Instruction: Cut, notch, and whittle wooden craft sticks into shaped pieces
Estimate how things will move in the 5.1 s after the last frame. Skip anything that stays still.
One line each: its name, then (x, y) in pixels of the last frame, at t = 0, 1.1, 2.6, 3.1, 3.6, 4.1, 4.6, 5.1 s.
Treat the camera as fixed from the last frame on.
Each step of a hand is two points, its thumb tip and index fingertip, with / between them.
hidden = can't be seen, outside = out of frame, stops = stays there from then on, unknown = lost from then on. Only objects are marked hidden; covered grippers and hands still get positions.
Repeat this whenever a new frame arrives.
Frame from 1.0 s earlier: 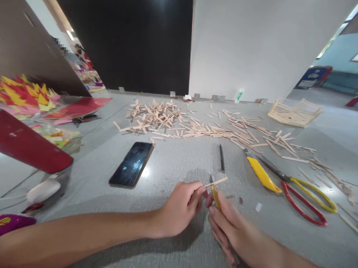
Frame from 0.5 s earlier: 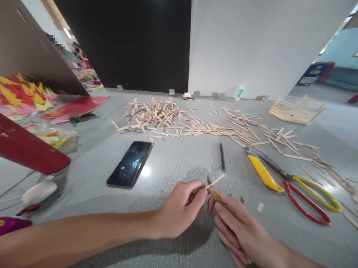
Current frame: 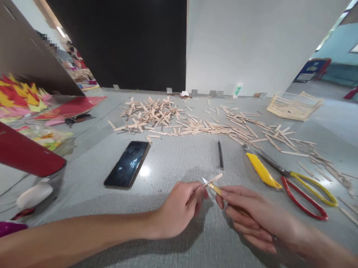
wooden craft stick with pen marks: (208, 183) (206, 182) (210, 198) (212, 197) (229, 218) (236, 225) (208, 198) (205, 199)
slim gold craft knife: (220, 192) (213, 196) (257, 170) (245, 189) (244, 187) (243, 187) (227, 202) (225, 205)
left hand: (205, 186)/(202, 209) (206, 187)/(199, 212) (221, 207)/(216, 162) (225, 193)/(223, 223) (242, 229)/(251, 266) (238, 230)/(251, 230) (213, 201)/(204, 204) (213, 201)/(203, 204)
right hand: (218, 194)/(223, 208) (202, 206)/(195, 215) (248, 174)/(250, 184) (241, 191)/(241, 200) (243, 189)/(246, 204) (245, 188)/(243, 199) (262, 222)/(230, 200) (257, 220)/(228, 202)

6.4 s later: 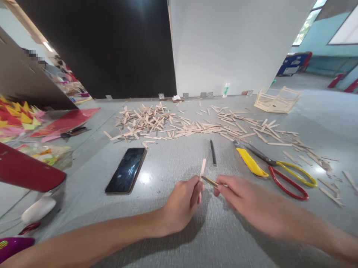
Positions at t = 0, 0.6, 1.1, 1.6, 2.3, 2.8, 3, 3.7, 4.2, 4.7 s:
wooden craft stick with pen marks: (201, 175) (201, 174) (199, 175) (204, 174) (206, 175) (209, 191) (208, 191) (211, 190) (212, 197) (212, 205)
slim gold craft knife: (217, 185) (213, 183) (211, 184) (214, 181) (219, 184) (224, 196) (225, 197) (238, 184) (220, 183) (220, 183)
left hand: (202, 185)/(201, 197) (200, 184)/(196, 197) (200, 184)/(197, 199) (201, 182)/(196, 197) (207, 182)/(203, 179) (224, 203)/(212, 196) (219, 198)/(209, 193) (218, 192)/(208, 193) (215, 190)/(206, 196) (218, 195)/(202, 182)
right hand: (220, 186)/(216, 196) (212, 191)/(216, 200) (209, 192)/(216, 196) (217, 188)/(224, 193) (218, 188)/(220, 203) (224, 199)/(235, 216) (228, 200)/(238, 218) (235, 185)/(233, 187) (282, 167)/(278, 171) unknown

